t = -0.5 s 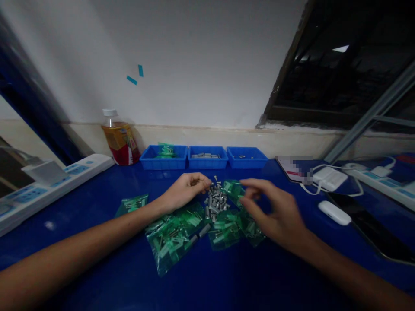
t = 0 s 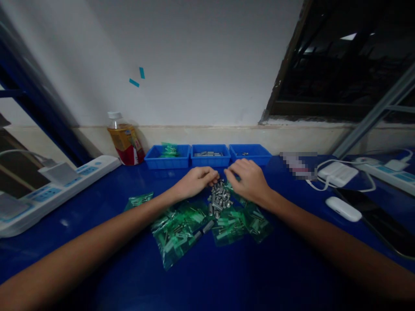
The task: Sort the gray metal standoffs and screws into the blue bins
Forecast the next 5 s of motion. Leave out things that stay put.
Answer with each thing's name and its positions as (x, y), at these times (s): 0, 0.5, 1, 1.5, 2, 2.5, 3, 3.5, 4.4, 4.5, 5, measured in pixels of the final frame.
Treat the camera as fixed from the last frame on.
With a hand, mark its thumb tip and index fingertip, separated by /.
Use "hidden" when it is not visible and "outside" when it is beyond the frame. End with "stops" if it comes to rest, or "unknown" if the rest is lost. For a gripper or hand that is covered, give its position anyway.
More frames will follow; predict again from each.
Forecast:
small metal screw: hidden (216, 173) (215, 168) (213, 169) (239, 155) hidden hidden hidden hidden hidden hidden
small metal screw: hidden hidden hidden hidden hidden (220, 183) (224, 175) hidden hidden hidden hidden
small metal screw: hidden hidden hidden hidden hidden hidden hidden (214, 190) (219, 181) (219, 181) hidden
left hand: (217, 174)/(218, 181) (214, 173)/(215, 176) (214, 169)/(215, 170) (212, 172)/(212, 170) (215, 182)/(221, 181) (216, 184)/(220, 183) (222, 175)/(220, 169) (210, 193)/(214, 191) (217, 186)/(218, 179) (218, 187)/(219, 181) (215, 186)/(217, 185)
right hand: (228, 171)/(230, 176) (229, 164)/(228, 160) (217, 169)/(217, 175) (214, 172)/(214, 170) (238, 157)/(238, 158) (235, 170)/(235, 169) (225, 181)/(224, 177) (238, 158)/(242, 154) (221, 182)/(224, 186) (222, 181)/(224, 187) (225, 176)/(225, 176)

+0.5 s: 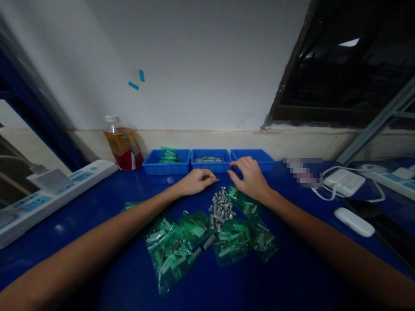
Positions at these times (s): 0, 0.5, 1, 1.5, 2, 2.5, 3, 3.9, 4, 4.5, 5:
small metal screw: (217, 180) (215, 175) (214, 176) (240, 160) hidden hidden hidden hidden hidden hidden hidden
small metal screw: hidden hidden hidden hidden (221, 190) (225, 183) hidden hidden hidden hidden hidden
small metal screw: hidden hidden hidden hidden hidden hidden (214, 198) (220, 189) (220, 190) hidden hidden
left hand: (215, 180)/(216, 183) (215, 176)/(216, 177) (213, 179)/(213, 177) (216, 190)/(222, 189) (217, 192)/(221, 191) (224, 184)/(222, 177) (211, 203)/(214, 200) (218, 196)/(219, 187) (219, 196)/(221, 189) (217, 195)/(218, 194) (212, 201)/(208, 199)
right hand: (230, 171)/(229, 166) (218, 176)/(218, 182) (215, 179)/(214, 177) (240, 163)/(240, 164) (237, 177)/(237, 176) (226, 190)/(225, 185) (240, 164)/(244, 160) (223, 191)/(225, 195) (223, 190)/(226, 196) (226, 184)/(227, 184) (225, 185)/(227, 181)

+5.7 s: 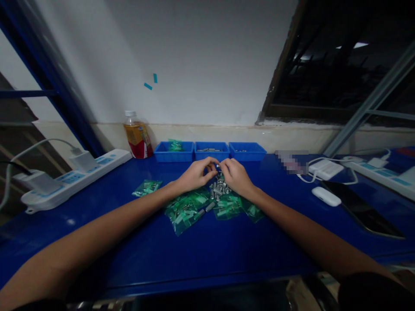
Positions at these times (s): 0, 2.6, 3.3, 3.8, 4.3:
left hand: (217, 172)/(219, 166) (215, 173)/(216, 178) (214, 173)/(213, 171) (209, 167)/(205, 169) (208, 164)/(210, 174)

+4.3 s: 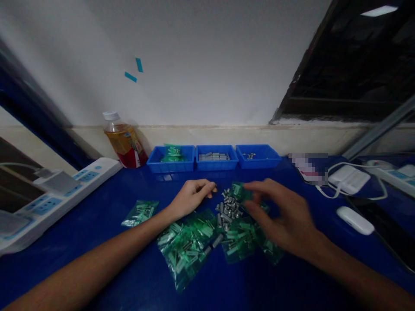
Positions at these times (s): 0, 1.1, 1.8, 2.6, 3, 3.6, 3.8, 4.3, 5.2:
small metal screw: hidden hidden hidden (217, 185) (218, 184) (220, 182) (245, 155) hidden hidden
left hand: (215, 184)/(216, 194) (221, 197)/(222, 195) (222, 196)/(230, 191) (216, 189)/(215, 186) (218, 187)/(218, 180) (220, 184)/(221, 188) (223, 197)/(235, 192) (220, 195)/(226, 193) (221, 191)/(220, 178)
right hand: (242, 202)/(237, 188) (234, 173)/(233, 174) (243, 159)/(244, 163) (222, 187)/(221, 185) (221, 187)/(221, 188) (224, 180)/(222, 179) (246, 158)/(246, 159) (240, 168)/(239, 168) (225, 192)/(221, 189)

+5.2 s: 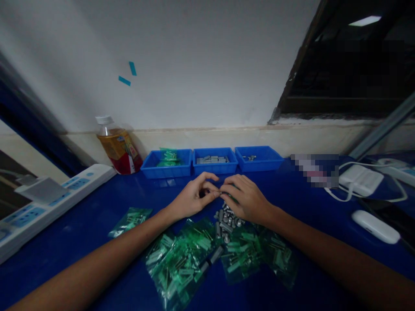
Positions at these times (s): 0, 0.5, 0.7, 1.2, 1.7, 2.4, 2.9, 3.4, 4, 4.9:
small green plastic bag of parts: (238, 194) (238, 194) (238, 194) (238, 194) (238, 194) (238, 180) (228, 177) (228, 186) (161, 141) (165, 154)
small metal screw: (219, 192) (220, 190) (219, 192) (248, 158) hidden hidden hidden hidden hidden hidden
left hand: (219, 195)/(218, 181) (219, 194)/(218, 194) (219, 192)/(218, 196) (220, 202)/(229, 198) (221, 202)/(225, 200) (223, 195)/(225, 194) (221, 186)/(220, 187) (226, 181)/(225, 197) (157, 141)/(158, 137) (159, 153)/(167, 153)
right hand: (224, 195)/(220, 193) (222, 195)/(221, 191) (223, 194)/(221, 191) (251, 158)/(253, 162) (253, 159)/(253, 159) (245, 186)/(241, 184) (236, 195)/(232, 187) (242, 194)/(227, 184) (235, 196)/(229, 189) (234, 195)/(229, 191)

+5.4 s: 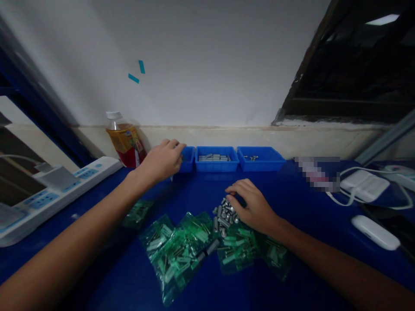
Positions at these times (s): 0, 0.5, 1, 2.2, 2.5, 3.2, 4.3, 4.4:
small green plastic bag of parts: (197, 227) (202, 230) (199, 211) (225, 198) (180, 143) hidden (160, 157) (160, 157)
large green plastic bag of parts: (174, 265) (174, 265) (174, 265) (174, 265) (174, 265) (174, 265) (181, 243) (180, 244)
left hand: (182, 157)/(186, 149) (211, 250)/(209, 220) (195, 218)/(203, 196) (220, 184)/(224, 191) (179, 147)/(181, 142) unknown
right hand: (231, 196)/(226, 194) (234, 198)/(229, 200) (228, 206)/(224, 209) (233, 201)/(227, 196) (226, 214)/(221, 202) (234, 204)/(230, 200) (218, 224)/(215, 226) (216, 224)/(213, 226)

